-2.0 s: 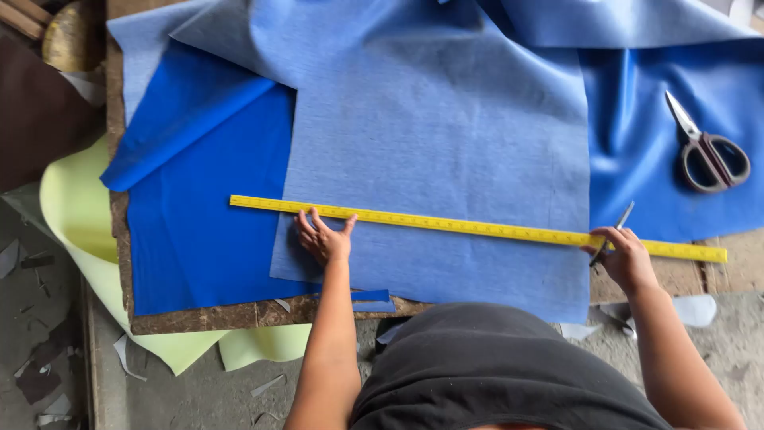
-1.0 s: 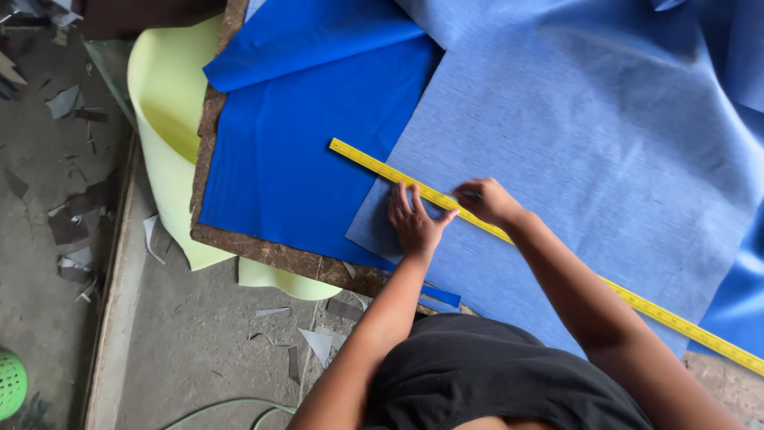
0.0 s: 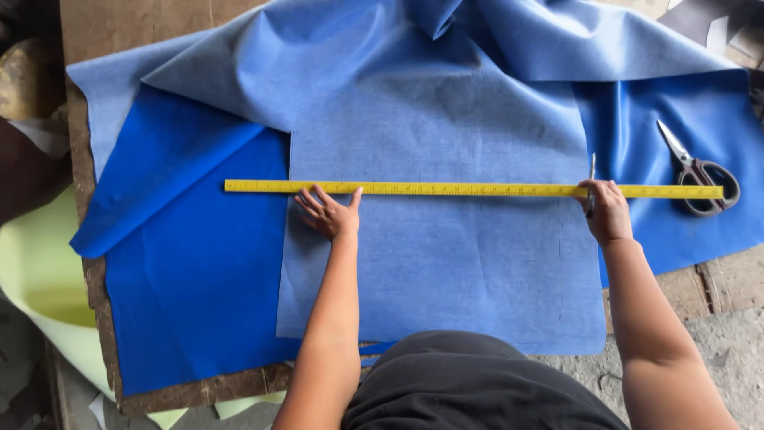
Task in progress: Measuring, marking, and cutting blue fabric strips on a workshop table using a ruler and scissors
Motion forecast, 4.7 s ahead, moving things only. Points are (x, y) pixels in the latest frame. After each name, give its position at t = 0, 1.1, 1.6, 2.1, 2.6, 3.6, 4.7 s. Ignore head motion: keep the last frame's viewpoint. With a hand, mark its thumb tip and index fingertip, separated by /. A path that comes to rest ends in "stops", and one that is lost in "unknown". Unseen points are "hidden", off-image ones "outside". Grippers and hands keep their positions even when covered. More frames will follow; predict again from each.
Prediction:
long yellow ruler: (474, 189) (481, 165) (465, 171) (585, 199) outside outside outside
large brown-handled scissors: (691, 168) (691, 168) (691, 168) (691, 168) (691, 168) (687, 219) (625, 405)
black and silver pen: (591, 184) (390, 164) (547, 166) (657, 253) outside outside outside
left hand: (361, 188)/(312, 184) (364, 181)/(318, 172) (364, 182)/(319, 173) (472, 286)/(470, 258) (541, 275)/(534, 240) (572, 296)/(571, 280) (594, 336)/(602, 332)
right hand: (576, 193)/(581, 182) (377, 166)/(378, 166) (534, 186)/(531, 172) (619, 258)/(635, 258) outside (683, 254)/(715, 226) (616, 414)/(610, 402)

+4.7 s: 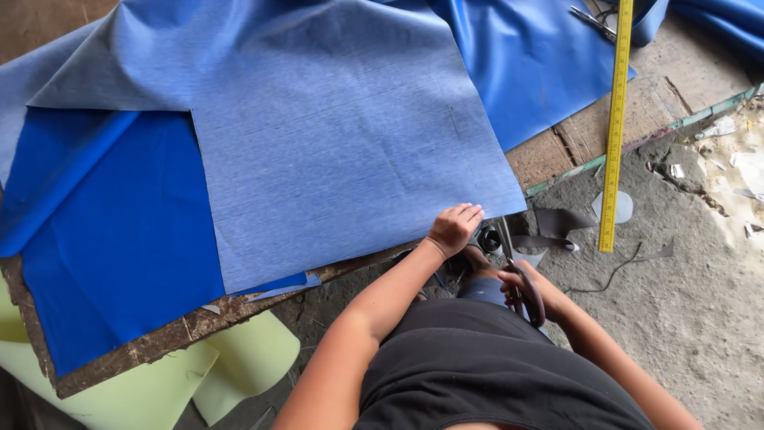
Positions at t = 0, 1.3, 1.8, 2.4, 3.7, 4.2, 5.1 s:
large brown-handled scissors: (514, 269) (484, 202) (473, 167) (461, 139) (497, 218) (484, 225) (389, 252)
thin blue fabric trimming: hidden hidden hidden hidden hidden (452, 239) (438, 255)
left hand: (479, 217)/(485, 212) (478, 230)/(479, 228) (470, 228)/(476, 223) (468, 233)/(473, 228) (455, 233)/(458, 241) (461, 233)/(462, 241) (470, 251)/(471, 260)
right hand: (500, 274)/(503, 271) (467, 184)/(474, 202) (452, 152)/(460, 164) (437, 119)/(449, 133) (494, 236)/(489, 233) (475, 239)/(489, 238) (379, 268)/(396, 262)

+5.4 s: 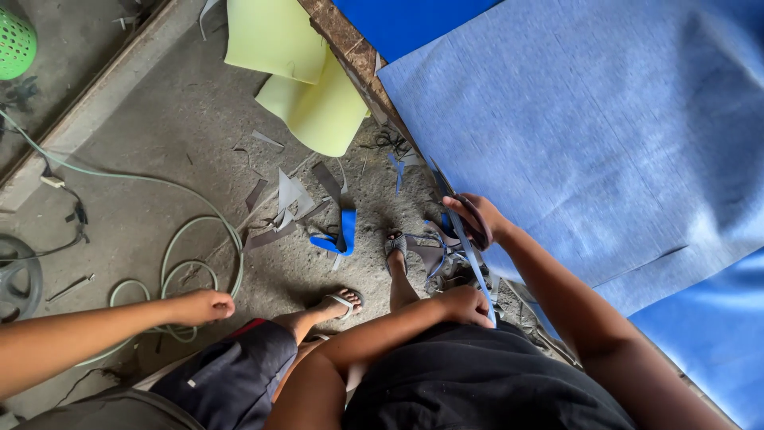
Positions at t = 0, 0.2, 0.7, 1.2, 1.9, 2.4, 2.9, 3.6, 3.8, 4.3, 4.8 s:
large brown-handled scissors: (458, 205) (449, 185) (419, 146) (384, 112) (558, 210) (654, 306) (648, 290) (660, 307) (647, 290) (621, 259) (598, 228)
large blue fabric sheet: (639, 84) (639, 84) (639, 84) (639, 84) (658, 83) (674, 66) (668, 79) (657, 102) (656, 101) (656, 98) (659, 104)
thin blue fabric trimming: (476, 270) (471, 254) (459, 232) (434, 213) hidden hidden hidden hidden hidden hidden hidden
left hand: (495, 327)/(484, 323) (492, 329)/(484, 323) (477, 317)/(473, 318) (478, 329)/(472, 330) (468, 246)/(466, 251) (502, 207)/(498, 194) (599, 244)/(605, 240) (606, 261)/(607, 264) (611, 261)/(610, 265) (613, 270)/(607, 275) (608, 285)/(602, 284)
right hand: (441, 205)/(449, 211) (430, 179)/(439, 192) (401, 137)/(418, 153) (359, 98)/(382, 117) (554, 212)/(546, 203) (641, 292)/(629, 311) (636, 277)/(623, 294) (643, 297)/(634, 315) (630, 283)/(621, 295) (609, 250)/(600, 260) (585, 217)/(582, 232)

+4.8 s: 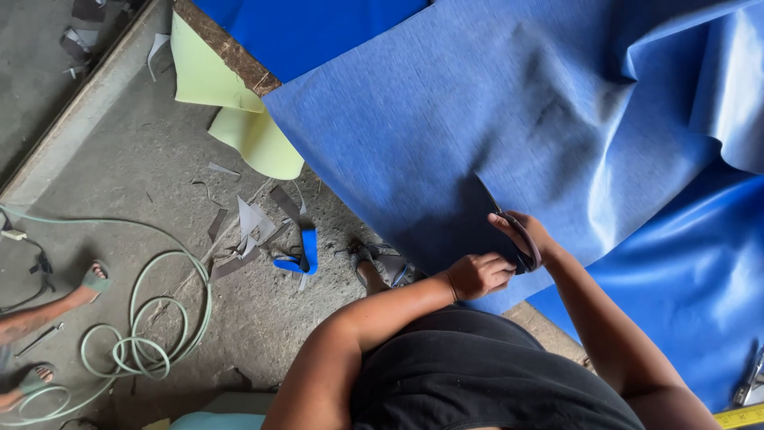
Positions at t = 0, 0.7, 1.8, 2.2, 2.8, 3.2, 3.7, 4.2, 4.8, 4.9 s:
large brown-handled scissors: (506, 221) (467, 177) (429, 128) (398, 66) (587, 201) (576, 237) (712, 253) (485, 321) (423, 306) (424, 306)
large blue fabric sheet: (555, 96) (558, 106) (563, 130) stops
blue fabric strip: hidden hidden hidden hidden (378, 190) (482, 85) (471, 117) (500, 125) (486, 125) (486, 124)
blue fabric strip: hidden hidden hidden hidden (394, 56) (539, 111) (581, 118) (588, 137) (516, 151) (484, 161)
left hand: (513, 276)/(510, 276) (497, 291)/(497, 291) (458, 246)/(480, 224) (462, 247)/(481, 224) (474, 224)/(473, 223) outside (495, 194)/(502, 160) (473, 228)/(488, 204) (432, 264)/(446, 256) (433, 257)/(441, 258)
right hand: (491, 212)/(495, 227) (451, 165)/(459, 184) (410, 124)/(425, 136) (380, 59)/(394, 78) (563, 195)/(590, 203) (560, 225)/(588, 235) (706, 252)/(721, 250) (476, 307)/(467, 314) (415, 294)/(411, 297) (417, 294)/(414, 299)

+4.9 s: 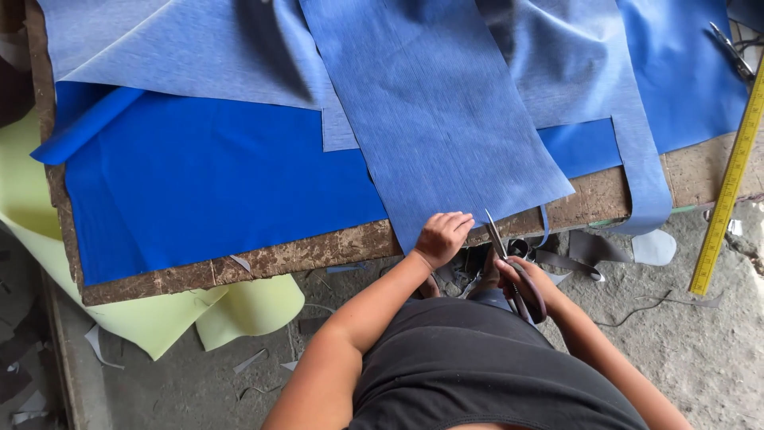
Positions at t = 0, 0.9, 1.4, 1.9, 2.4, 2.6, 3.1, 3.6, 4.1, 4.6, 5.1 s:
large brown-handled scissors: (509, 264) (503, 269) (497, 261) (483, 233) (471, 210) (466, 201) (452, 178) (444, 172) (428, 136) (408, 94) (377, 64)
blue fabric strip: (392, 107) (393, 125) (390, 128) (391, 146) (389, 154) (390, 157) (389, 162) (387, 151) (391, 159) stops
left hand: (470, 227)/(475, 221) (470, 242)/(474, 240) (470, 253)/(475, 250) (474, 268)/(476, 270) (467, 279)/(470, 278) (467, 280)/(470, 279) (475, 291)/(469, 282) (466, 245)/(478, 223) (471, 241)/(484, 226) (468, 238)/(483, 224) (458, 232)/(471, 218)
right hand: (495, 263)/(495, 268) (491, 263)/(493, 280) (483, 251)/(485, 271) (468, 221)/(474, 234) (455, 201)/(462, 213) (452, 190)/(458, 204) (435, 165)/(447, 187) (429, 162)/(438, 179) (412, 124)/(423, 144) (394, 83)/(406, 105) (360, 51)/(378, 72)

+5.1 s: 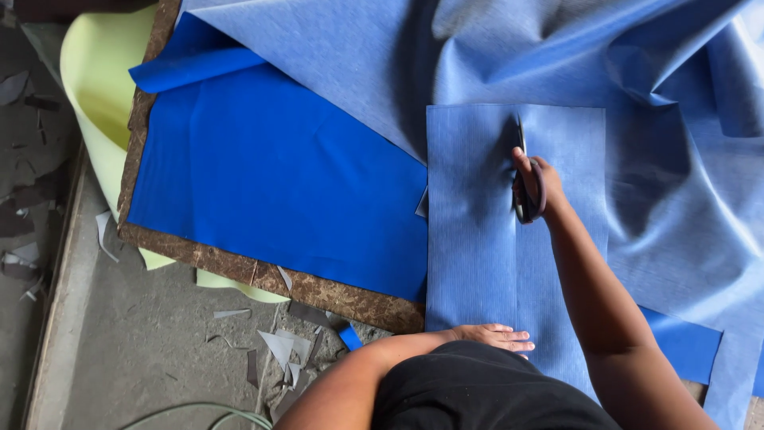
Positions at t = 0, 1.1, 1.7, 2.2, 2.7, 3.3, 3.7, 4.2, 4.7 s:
large brown-handled scissors: (524, 168) (660, 306) (692, 355) (692, 355) (692, 355) (692, 355) (692, 355) (692, 355) (664, 315)
blue fabric strip: (472, 245) (490, 250) (587, 418) outside outside outside outside outside outside
left hand: (509, 360)/(531, 357) (505, 368)/(506, 363) (594, 387)/(594, 386) outside outside outside outside outside outside
right hand: (514, 147)/(517, 171) (651, 316)/(678, 307) outside/(647, 418) outside outside outside outside outside (652, 343)/(674, 326)

